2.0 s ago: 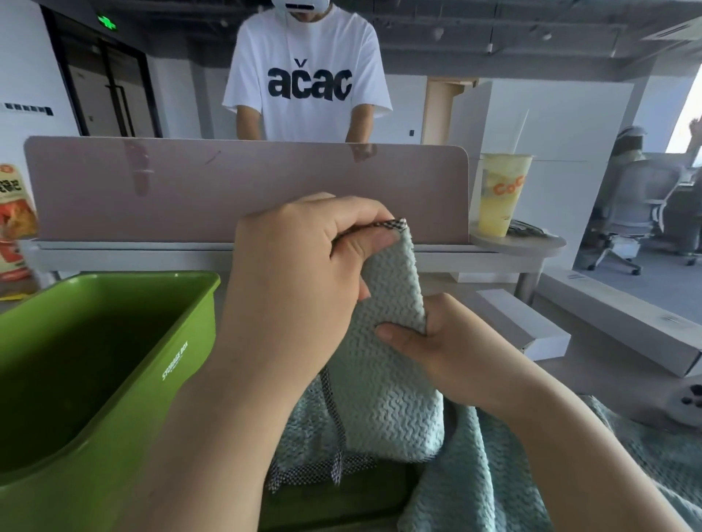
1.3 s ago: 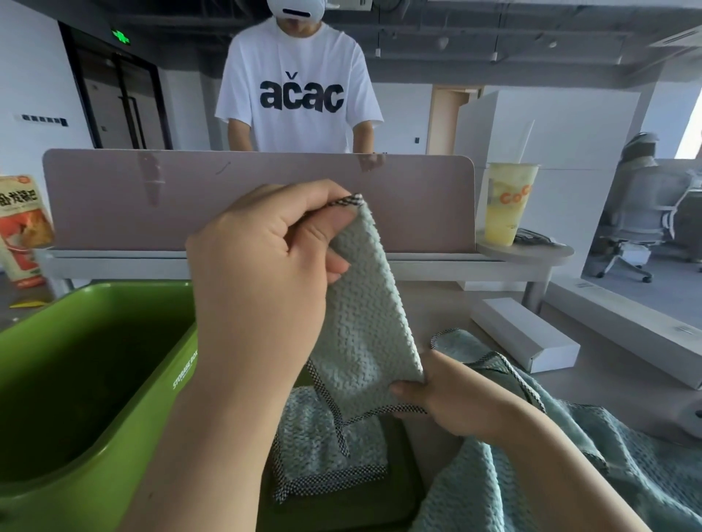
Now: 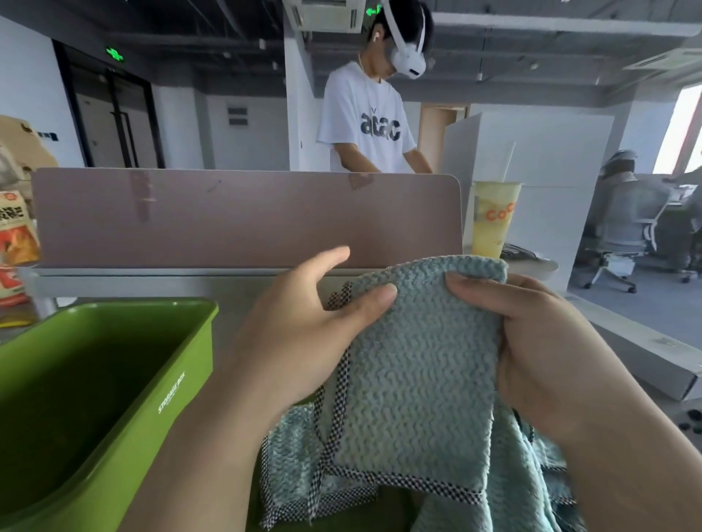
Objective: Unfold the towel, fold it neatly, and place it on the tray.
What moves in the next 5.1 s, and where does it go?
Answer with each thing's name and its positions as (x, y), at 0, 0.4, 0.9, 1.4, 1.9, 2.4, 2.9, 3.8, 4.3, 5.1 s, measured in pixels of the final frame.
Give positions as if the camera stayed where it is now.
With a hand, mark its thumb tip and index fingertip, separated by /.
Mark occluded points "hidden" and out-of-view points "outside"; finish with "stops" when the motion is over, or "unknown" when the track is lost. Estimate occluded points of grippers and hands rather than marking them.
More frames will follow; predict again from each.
teal towel with checkered trim: (417, 378) (401, 370) (403, 375) (403, 343) (406, 349) (419, 348) (431, 343) (330, 376) (309, 443) (307, 466)
left hand: (405, 280)/(359, 228) (367, 260)/(383, 216) (366, 267)/(372, 242) (386, 276)/(378, 235) (368, 281)/(362, 262) (368, 253)/(378, 279) (401, 314)/(397, 316) (304, 384)/(303, 337) (284, 426)/(285, 409) (287, 442)/(298, 396)
right hand: (441, 283)/(414, 283) (439, 287)/(412, 286) (444, 297)/(437, 251) (447, 301)/(434, 257) (448, 297)/(447, 273) (458, 276)/(443, 289) (458, 275)/(433, 285) (355, 361)/(350, 357) (345, 430)/(345, 432) (323, 423)/(320, 392)

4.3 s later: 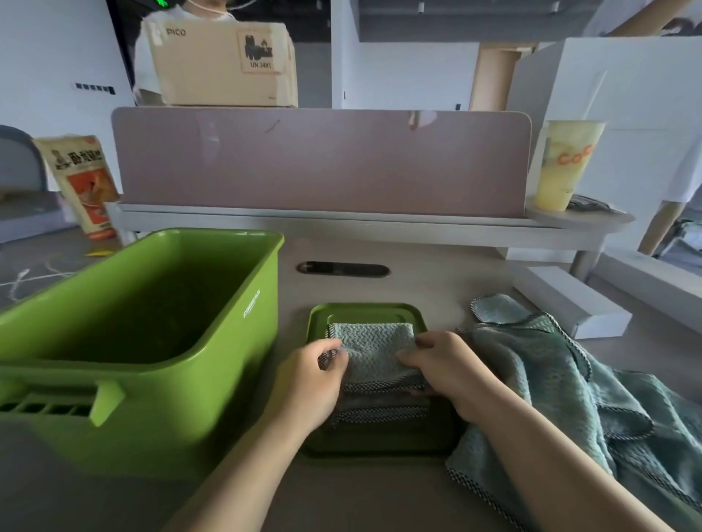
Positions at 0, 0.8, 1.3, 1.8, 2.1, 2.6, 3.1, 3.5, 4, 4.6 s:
teal towel with checkered trim: (373, 355) (364, 380) (367, 379) (444, 343) stops
teal towel with checkered trim: (521, 320) (521, 320) (521, 320) (521, 320) (540, 317) (579, 287) (606, 252) (564, 261) (599, 288) (568, 301)
left hand: (344, 346)/(344, 334) (343, 363)/(353, 327) (350, 358)/(339, 328) (459, 326)/(452, 348) (521, 337)/(516, 331) (515, 367)/(514, 364) (509, 242)/(480, 228) (477, 210)/(488, 225) (460, 293)/(470, 244) (411, 260)/(422, 245)
right hand: (398, 356)/(398, 359) (376, 350)/(373, 326) (378, 349)/(397, 321) (510, 312)/(504, 301) (537, 339)/(573, 317) (586, 270)/(573, 285) (602, 200)/(573, 200) (555, 225)/(606, 230) (611, 228)/(620, 213) (623, 240)/(621, 220)

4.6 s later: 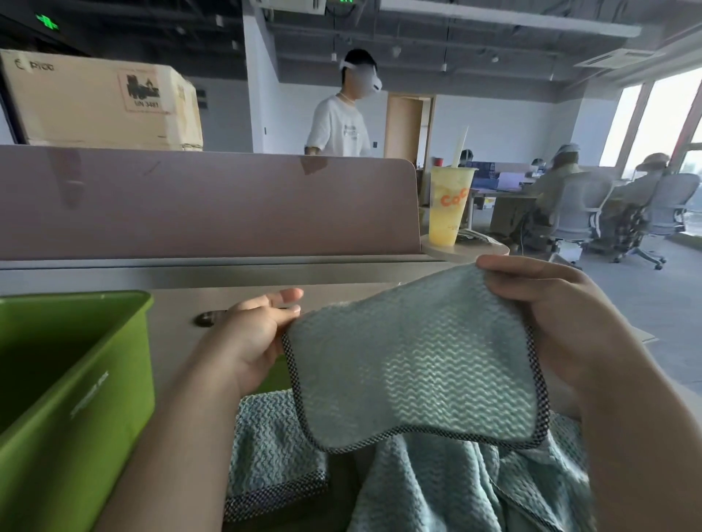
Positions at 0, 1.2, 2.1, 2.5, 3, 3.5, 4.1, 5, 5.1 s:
teal towel with checkered trim: (417, 367) (407, 340) (390, 331) (391, 320) (385, 345) (409, 334) hidden (391, 372) (403, 371)
left hand: (300, 313)/(309, 296) (312, 290)/(306, 268) (293, 279)/(287, 256) (281, 263)/(279, 253) (326, 268)/(317, 247) (434, 293)/(408, 227) (404, 261)/(396, 210) (346, 239)/(386, 272) (351, 232)/(401, 269)
right hand: (480, 284)/(473, 268) (493, 313)/(483, 275) (489, 287)/(486, 300) (496, 270)/(490, 282) (452, 334)/(454, 334) (406, 277)/(401, 269) (450, 243)/(438, 201) (436, 263)/(408, 288) (438, 248)/(411, 280)

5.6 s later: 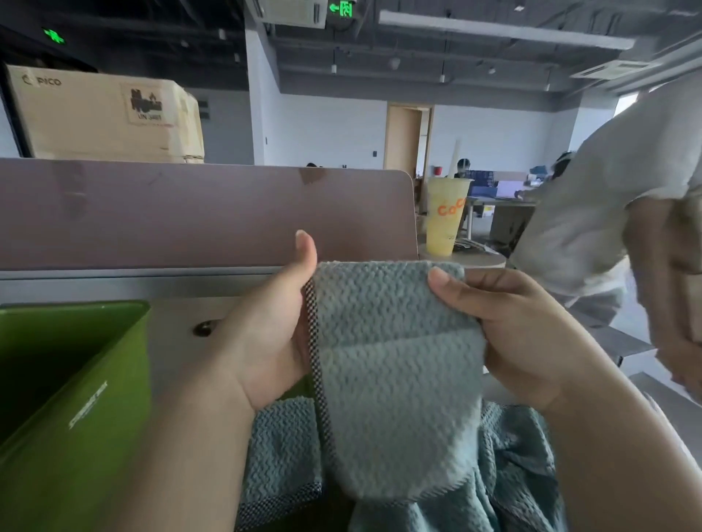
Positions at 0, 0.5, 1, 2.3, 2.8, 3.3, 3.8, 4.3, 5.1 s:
teal towel with checkered trim: (397, 373) (399, 352) (362, 312) (396, 325) (408, 344) (420, 338) (429, 319) (402, 296) (401, 327)
left hand: (322, 236)/(384, 287) (355, 273)/(366, 272) (321, 258)/(327, 235) (364, 271)/(353, 221) (367, 292)/(361, 275) (362, 254)/(364, 269) (393, 328)/(400, 313) (375, 312)/(355, 295) (354, 256)/(363, 268)
right hand: (429, 278)/(405, 302) (428, 270)/(404, 289) (413, 299)/(390, 303) (439, 295)/(424, 254) (446, 296)/(445, 274) (447, 272)/(443, 271) (447, 259)/(415, 274) (414, 300)/(404, 290) (430, 263)/(408, 287)

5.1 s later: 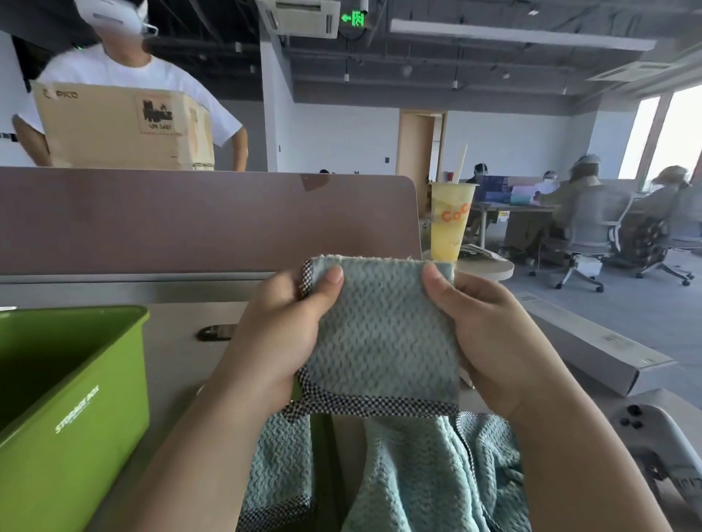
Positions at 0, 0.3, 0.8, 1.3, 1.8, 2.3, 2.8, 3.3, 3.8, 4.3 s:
teal towel with checkered trim: (380, 337) (374, 329) (330, 329) (233, 417) (228, 455) (230, 471) (235, 477) (250, 468) stops
left hand: (343, 262)/(352, 275) (335, 258)/(341, 266) (312, 364)/(315, 346) (219, 430)/(231, 413) (218, 452)/(195, 399) (223, 434)/(246, 380) (230, 451)/(235, 408) (276, 424)/(273, 384) (439, 420)/(397, 406) (417, 433)/(401, 441)
right hand: (420, 270)/(398, 295) (410, 275)/(393, 302) (371, 314)/(361, 320) (285, 411)/(280, 417) (288, 445)/(291, 455) (273, 422)/(254, 371) (269, 447)/(280, 406) (359, 399)/(356, 371) (430, 376)/(433, 391) (415, 387)/(408, 390)

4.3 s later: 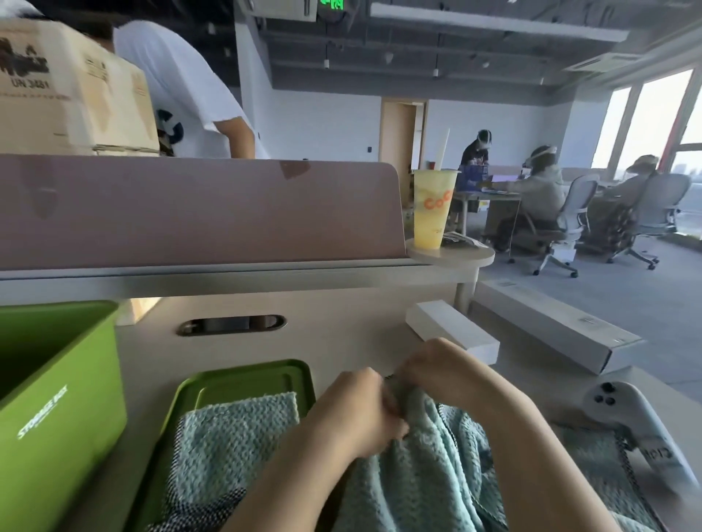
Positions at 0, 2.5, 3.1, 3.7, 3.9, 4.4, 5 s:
teal towel with checkered trim: (406, 466) (351, 358) (378, 369) (378, 360) (360, 348) (354, 341) (340, 337)
left hand: (403, 419)/(387, 428) (294, 272)/(325, 268) (289, 256)/(323, 307) (298, 287)/(255, 251) (272, 266)/(266, 244) (258, 297)/(255, 262) (225, 266)/(222, 269)
right hand: (400, 374)/(394, 377) (418, 283)/(412, 285) (460, 261)/(452, 291) (461, 286)/(455, 276) (466, 290)/(459, 274) (464, 320)/(455, 291) (457, 311)/(463, 301)

